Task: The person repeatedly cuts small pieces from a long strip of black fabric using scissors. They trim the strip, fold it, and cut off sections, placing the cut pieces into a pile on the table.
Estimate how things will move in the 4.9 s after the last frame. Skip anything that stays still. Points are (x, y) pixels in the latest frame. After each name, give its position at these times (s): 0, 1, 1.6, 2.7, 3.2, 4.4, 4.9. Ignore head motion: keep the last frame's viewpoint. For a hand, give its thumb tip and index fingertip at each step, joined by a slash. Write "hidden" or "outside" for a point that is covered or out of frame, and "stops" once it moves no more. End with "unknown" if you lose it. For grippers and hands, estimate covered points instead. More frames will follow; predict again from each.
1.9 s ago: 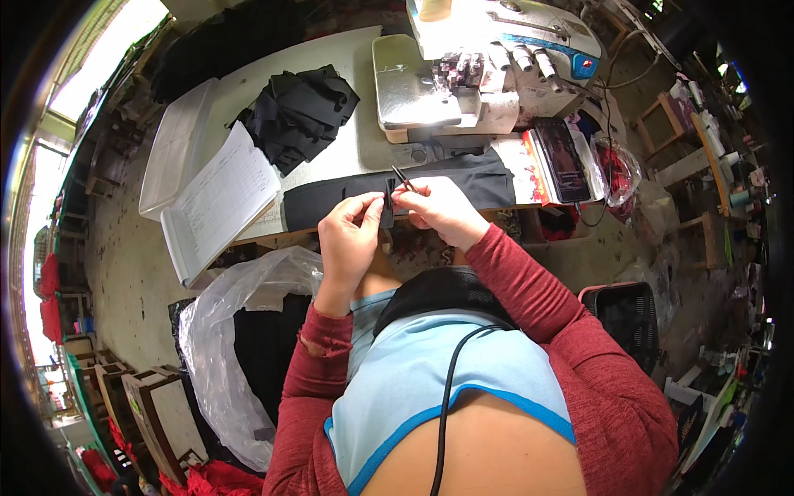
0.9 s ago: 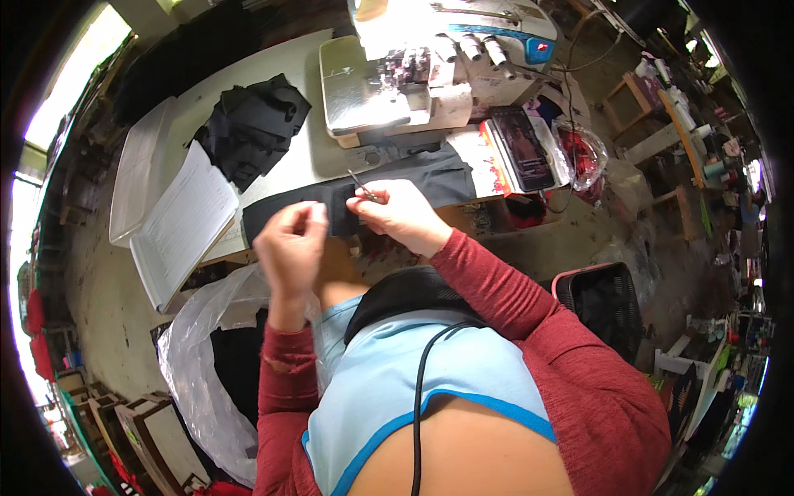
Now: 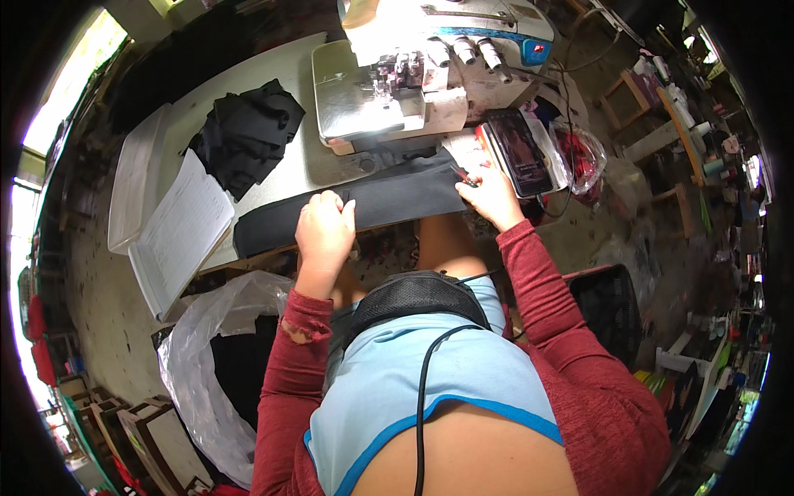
small thread snips: (465, 177) (427, 107) (400, 145) (393, 110) (458, 148) (370, 194) (378, 191)
black fabric strip: (399, 193) (381, 129) (374, 125) (227, 77) hidden hidden hidden
black fabric strip: hidden (366, 193) (366, 193) (366, 193) (347, 207) (346, 219) (351, 212)
left hand: (352, 203)/(336, 209) (359, 128)/(358, 103) (380, 147)/(371, 111) (230, 95)/(221, 79) (255, 234)/(242, 238) (341, 219)/(344, 213) (304, 223)/(304, 219)
right hand: (460, 188)/(472, 186) (406, 123)/(413, 120) (403, 149)/(392, 116) (382, 113)/(383, 95) (443, 151)/(449, 138) (349, 216)/(355, 219) (366, 204)/(373, 213)

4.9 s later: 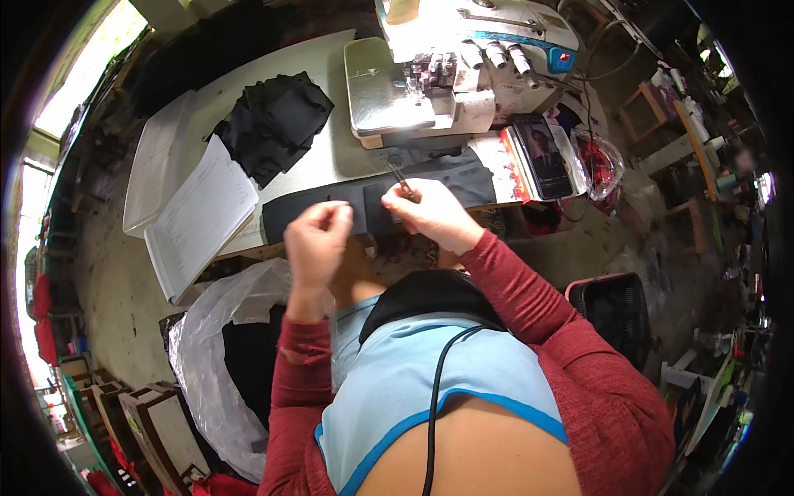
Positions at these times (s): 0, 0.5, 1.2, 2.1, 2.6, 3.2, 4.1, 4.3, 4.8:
small thread snips: (404, 186) (487, 173) (489, 177) (460, 111) (429, 147) (438, 114) (498, 169) (496, 159) (512, 167)
black fabric strip: (375, 206) (422, 193) (443, 211) (418, 131) (410, 130) (316, 65) hidden hidden hidden
black fabric strip: hidden hidden (393, 190) (393, 190) (393, 190) (393, 190) (370, 202) (372, 201) (364, 201)
left hand: (328, 213)/(328, 210) (304, 206)/(297, 206) (404, 243)/(413, 226) (410, 151)/(410, 117) (410, 140)/(403, 108) (317, 79)/(310, 62) (255, 221)/(253, 222) (264, 223)/(257, 217) (238, 225)/(231, 224)
right hand: (392, 198)/(397, 208) (481, 184)/(493, 180) (488, 184)/(487, 164) (434, 124)/(439, 120) (431, 152)/(421, 116) (425, 117)/(428, 96) (485, 169)/(485, 161) (482, 159)/(483, 153) (494, 169)/(495, 164)

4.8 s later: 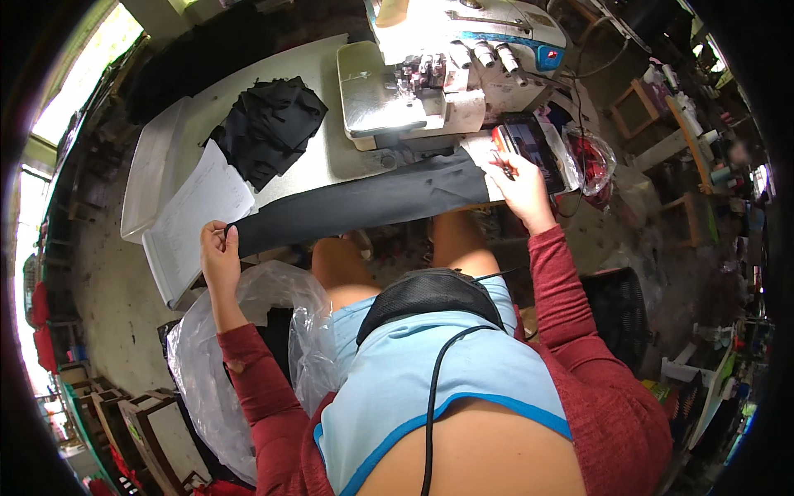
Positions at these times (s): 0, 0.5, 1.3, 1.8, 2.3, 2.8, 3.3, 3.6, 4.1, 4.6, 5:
small thread snips: (504, 165) (389, 189) (473, 175) (472, 177) (439, 111) (435, 137) (421, 148) (426, 112) (435, 127) (485, 160) (500, 165)
black fabric strip: (360, 202) (368, 204) (414, 191) (435, 222) (377, 117) (397, 121) (380, 90) (324, 78) (260, 77) hidden hidden
left hand: (236, 227)/(229, 225) (356, 188)/(361, 188) (366, 201)/(339, 208) (393, 264)/(385, 259) (335, 112)/(334, 92) (402, 145)/(392, 111) (363, 87)/(365, 77) (309, 88)/(313, 76) (253, 102)/(248, 100) (268, 224)/(259, 232) (266, 225)/(256, 234)
right hand: (486, 167)/(487, 163) (374, 202)/(377, 210) (463, 186)/(474, 182) (472, 186)/(471, 174) (421, 124)/(427, 123) (426, 139)/(426, 113) (417, 151)/(417, 116) (416, 114)/(417, 99) (425, 128)/(426, 110) (471, 161)/(478, 148) (484, 166)/(492, 153)

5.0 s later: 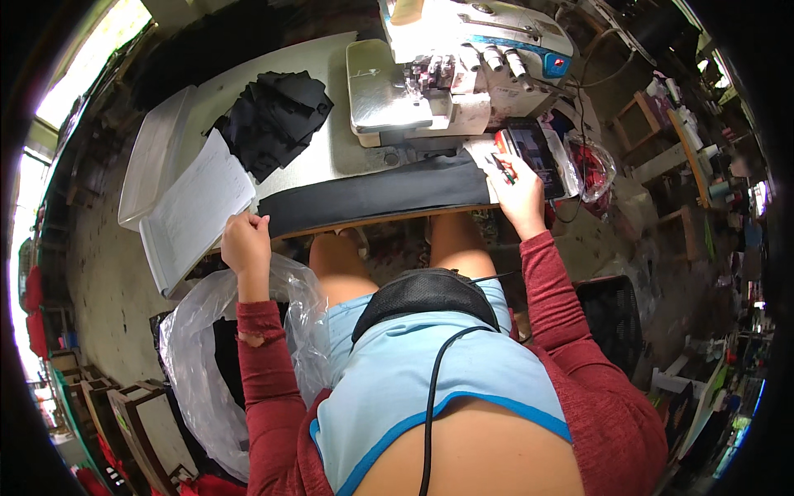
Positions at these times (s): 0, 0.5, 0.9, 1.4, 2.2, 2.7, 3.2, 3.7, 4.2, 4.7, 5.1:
small thread snips: (502, 169) (367, 210) (343, 198) (349, 193) (476, 180) (491, 176) (493, 179) (495, 174) (453, 117) (428, 145) (425, 143)
black fabric strip: (375, 193) (372, 194) (322, 198) (330, 207) (409, 192) (420, 190) (430, 187) (426, 192) (406, 133) (404, 123) (351, 70)
left hand: (266, 217)/(255, 226) (283, 210)/(275, 213) (318, 208)/(319, 205) (327, 212)/(326, 212) (259, 221)/(253, 223) (368, 189)/(352, 196) (407, 198)/(396, 182) (374, 211)/(383, 199) (405, 152)/(406, 119) (407, 134)/(400, 104) (363, 74)/(354, 77)
right hand: (487, 169)/(495, 157) (361, 218)/(361, 210) (327, 204)/(331, 206) (335, 211)/(340, 214) (459, 184)/(465, 191) (485, 183)/(491, 184) (487, 183)/(493, 168) (489, 174)/(481, 163) (438, 128)/(440, 121) (438, 153)/(424, 117) (419, 148)/(421, 121)

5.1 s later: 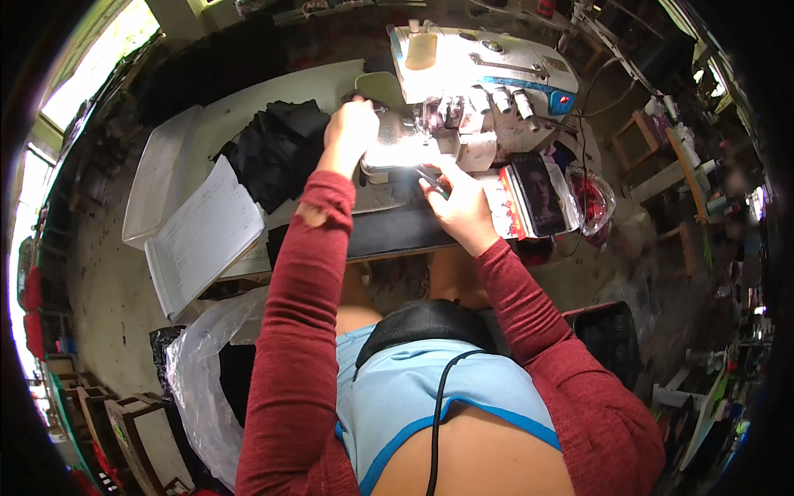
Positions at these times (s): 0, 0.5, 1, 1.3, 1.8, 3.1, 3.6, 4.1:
small thread snips: (434, 182) (408, 131) (450, 196) (446, 211) (349, 233) (495, 210) (494, 210) (488, 210)
black fabric strip: (385, 231) (385, 231) (385, 231) (359, 233) (333, 240) (427, 222) (427, 222) (435, 219)
left hand: (374, 109)/(365, 110) (357, 135)/(349, 109) (268, 210)/(261, 215) (282, 248)/(273, 253) (321, 241)/(324, 238) (269, 247)/(261, 240) (381, 221)/(368, 227) (416, 247)/(413, 225)
right hand: (429, 187)/(431, 160) (410, 133)/(411, 118) (439, 196)/(442, 180) (434, 217)/(439, 205) (331, 242)/(333, 243) (483, 214)/(487, 209) (486, 215)/(494, 215) (490, 215)/(495, 196)

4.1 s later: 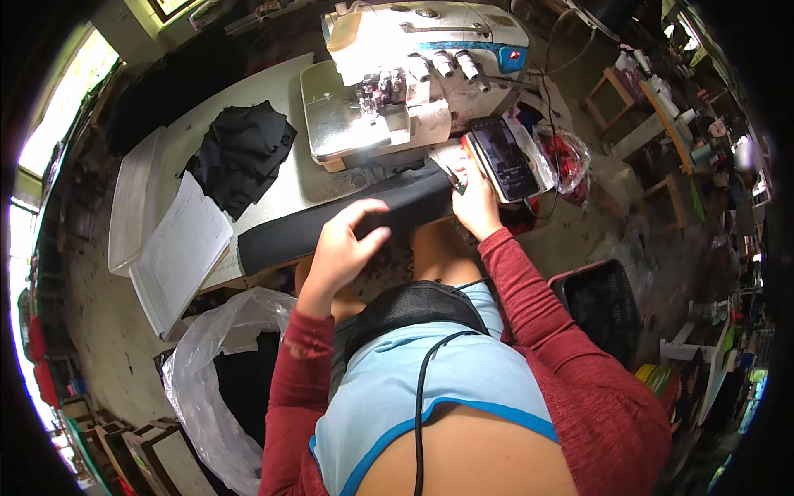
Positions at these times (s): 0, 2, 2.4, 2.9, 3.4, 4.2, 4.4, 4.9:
small thread snips: (455, 181) (388, 152) (357, 111) (420, 190) (330, 223) (333, 217) (334, 219) (322, 192)
black fabric strip: (403, 198) (293, 102) (271, 107) hidden hidden hidden hidden hidden
black fabric strip: hidden (349, 219) (349, 219) (349, 219) (326, 213) (340, 220) (336, 225) (340, 187)
left hand: (380, 230)/(373, 208) (284, 101)/(285, 90) (269, 116)/(273, 99) (253, 245)/(243, 253) (297, 238)/(288, 240) (314, 243)/(315, 238) (313, 246)/(313, 242) (307, 233)/(306, 227)
right hand: (458, 186)/(460, 165) (379, 160)/(384, 134) (353, 112)/(354, 101) (412, 196)/(416, 184) (321, 233)/(318, 228) (321, 235)/(327, 236) (320, 242)/(329, 242) (321, 207)/(325, 209)

